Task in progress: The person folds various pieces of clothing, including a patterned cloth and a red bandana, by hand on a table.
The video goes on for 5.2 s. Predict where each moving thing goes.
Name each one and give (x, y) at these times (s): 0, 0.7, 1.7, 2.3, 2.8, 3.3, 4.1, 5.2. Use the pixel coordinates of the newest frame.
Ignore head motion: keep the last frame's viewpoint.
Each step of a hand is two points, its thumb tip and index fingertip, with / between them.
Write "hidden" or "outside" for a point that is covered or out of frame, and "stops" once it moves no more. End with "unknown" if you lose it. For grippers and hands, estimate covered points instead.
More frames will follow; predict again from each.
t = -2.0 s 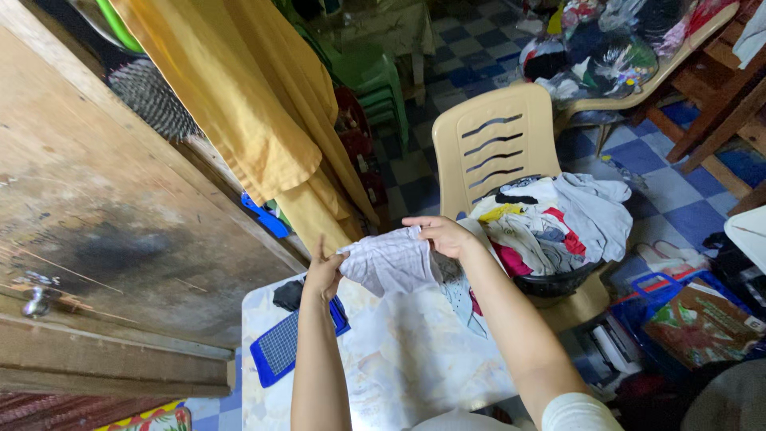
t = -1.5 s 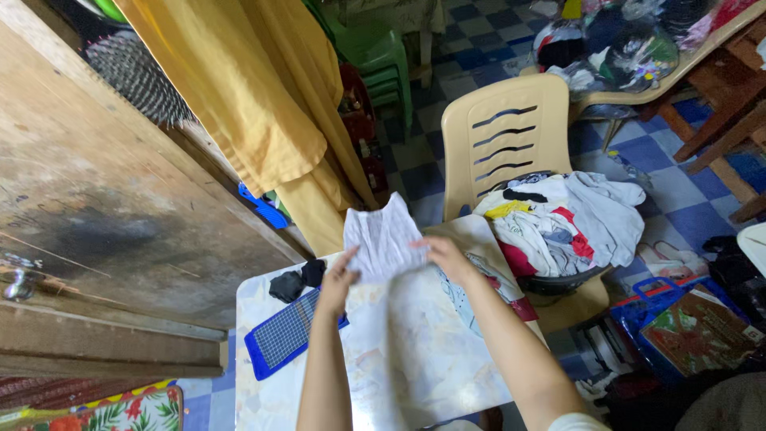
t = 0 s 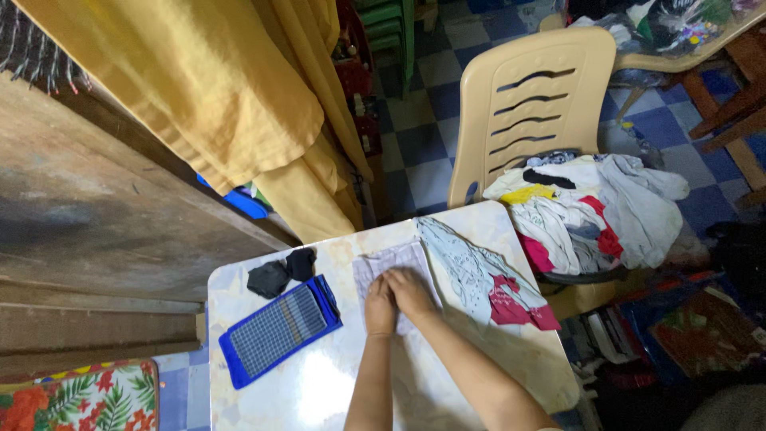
white and lilac checked cloth: (393, 275) (398, 286) (404, 291) (375, 293) (235, 355) (207, 345) (238, 343) (298, 393)
light blue paisley bandana: (469, 268) (469, 268) (469, 268) (469, 268) (469, 268) (469, 268) (469, 268) (453, 256)
left hand: (389, 288)/(387, 270) (378, 280)/(361, 280) (374, 290)/(366, 296) (359, 290)/(347, 288) (243, 337)/(213, 333) (274, 337)/(270, 324) (278, 335)/(230, 326) (480, 294)/(463, 277)
right hand: (393, 284)/(384, 269) (413, 269)/(422, 261) (424, 274)/(431, 267) (405, 273)/(417, 261) (305, 298)/(313, 293) (285, 334)/(275, 322) (299, 327)/(321, 282) (485, 280)/(491, 285)

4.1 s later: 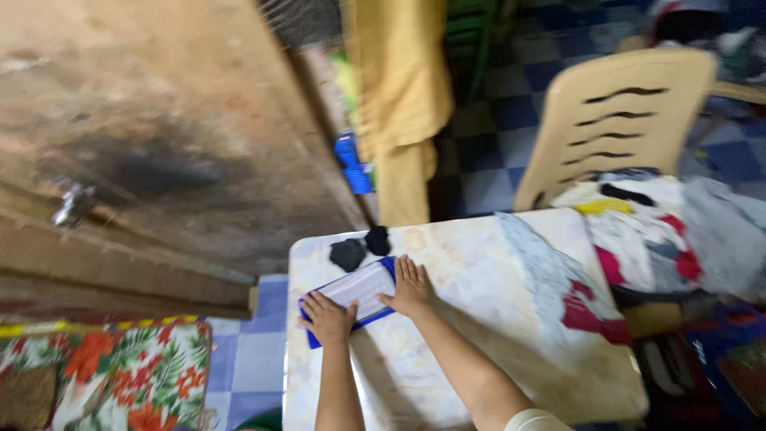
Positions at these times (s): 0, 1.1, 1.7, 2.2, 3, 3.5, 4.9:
white and lilac checked cloth: (357, 291) (438, 356) stops
light blue paisley bandana: (545, 273) (542, 259) (542, 264) (513, 272) (449, 271) (504, 252) (492, 251)
red paisley bandana: (590, 314) (590, 314) (583, 320) (638, 286) (596, 287) (587, 294) outside
left hand: (357, 302)/(316, 288) (556, 285)/(538, 267) (532, 261)/(532, 261) (400, 254)/(406, 260) (385, 202)/(385, 200) (503, 155)/(491, 147) (348, 234)/(337, 239)
right hand: (377, 297)/(399, 258) (562, 272)/(566, 278) (584, 273)/(580, 269) (658, 218)/(655, 215) (672, 263)/(658, 257) (561, 270)/(562, 254) (645, 166)/(637, 177)

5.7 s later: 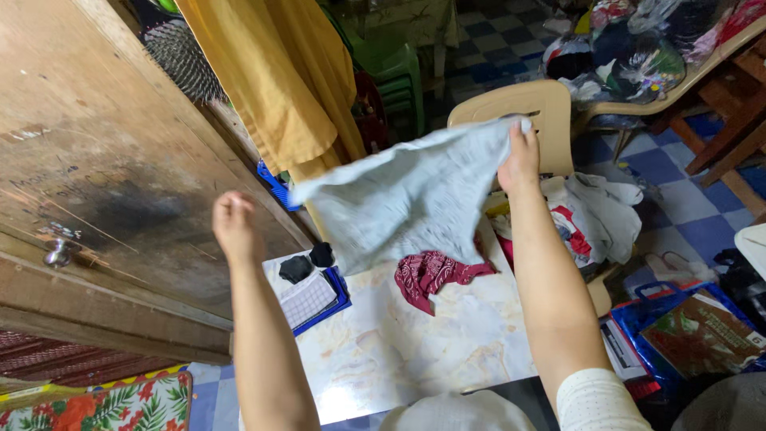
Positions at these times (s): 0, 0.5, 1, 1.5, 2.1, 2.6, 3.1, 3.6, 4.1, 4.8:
light blue paisley bandana: (413, 198) (413, 237) (373, 243) (400, 204) (417, 269) (410, 268) (382, 228) (385, 216) (406, 237) (337, 248)
left hand: (237, 196)/(242, 197) (401, 183)/(400, 177) (304, 185)/(290, 185) (342, 236)/(342, 233) (407, 238)/(408, 230) (398, 224)/(398, 222) (312, 190)/(310, 188) (303, 190)/(301, 184) (389, 187)/(381, 175) (216, 236)/(226, 238)
right hand: (516, 129)/(512, 123) (402, 176)/(403, 175) (424, 205)/(426, 197) (462, 165)/(455, 156) (447, 228)/(429, 217) (436, 235)/(416, 232) (427, 188)/(436, 180) (421, 166)/(423, 161) (386, 184)/(382, 167) (438, 227)/(446, 227)

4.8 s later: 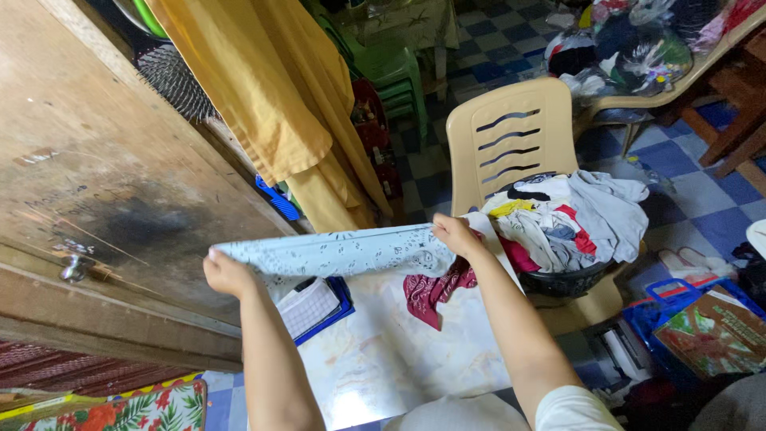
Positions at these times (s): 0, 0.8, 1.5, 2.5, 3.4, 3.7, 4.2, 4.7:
light blue paisley bandana: (335, 255) (340, 271) (342, 286) (377, 272) (382, 251) (390, 262) (386, 255) (388, 271)
left hand: (217, 248)/(228, 250) (275, 247)/(279, 246) (269, 301)/(269, 297) (305, 312)/(299, 315) (273, 256)/(277, 270) (269, 257)/(275, 272) (276, 260)/(286, 277) (265, 265)/(279, 279)
right hand: (436, 229)/(444, 229) (446, 235)/(446, 230) (399, 260)/(405, 255) (444, 250)/(445, 248) (462, 185)/(465, 188) (479, 193)/(477, 196) (470, 189)/(475, 197) (480, 196)/(482, 203)

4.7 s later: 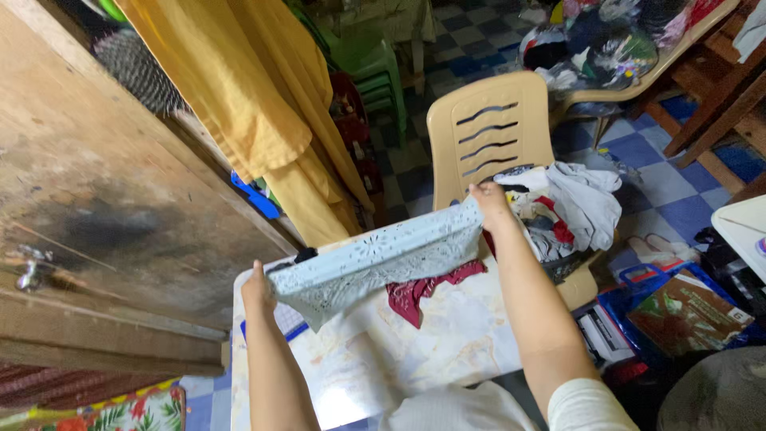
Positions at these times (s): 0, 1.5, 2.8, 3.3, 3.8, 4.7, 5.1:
light blue paisley bandana: (377, 261) (410, 268) (414, 266) (422, 266) (447, 256) (461, 255) (461, 250)
left hand: (250, 259)/(266, 272) (310, 257)/(310, 258) (365, 290)/(350, 291) (375, 274)/(367, 267) (470, 278)/(465, 261) (460, 290)/(465, 267) (449, 284)/(440, 262)
right hand: (468, 183)/(470, 191) (482, 202)/(483, 201) (427, 266)/(429, 246) (413, 277)/(414, 267) (469, 256)/(463, 240) (491, 249)/(486, 231) (485, 252)/(494, 226)

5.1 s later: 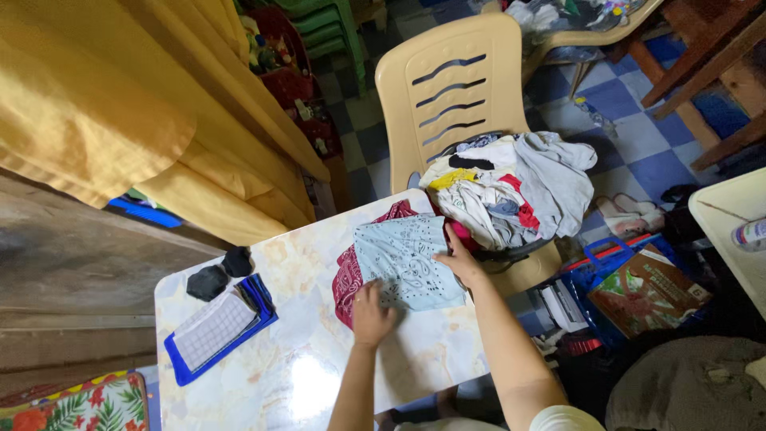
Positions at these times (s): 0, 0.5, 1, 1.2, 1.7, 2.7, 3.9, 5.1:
light blue paisley bandana: (407, 261) (406, 268) (402, 264) (403, 262) (404, 267) (375, 252) (341, 266) (339, 251)
left hand: (389, 305)/(379, 281) (368, 324)/(368, 306) (395, 258)/(393, 244) (400, 260)/(381, 234) (358, 229)/(352, 222) (307, 242)/(306, 241) (317, 279)/(319, 275) (312, 263)/(314, 275)
right hand: (435, 260)/(447, 228) (440, 267)/(455, 227) (404, 257)/(396, 239) (404, 257)/(405, 230) (427, 223)/(430, 213) (399, 204)/(400, 201) (370, 242)/(371, 239) (369, 223)/(378, 218)

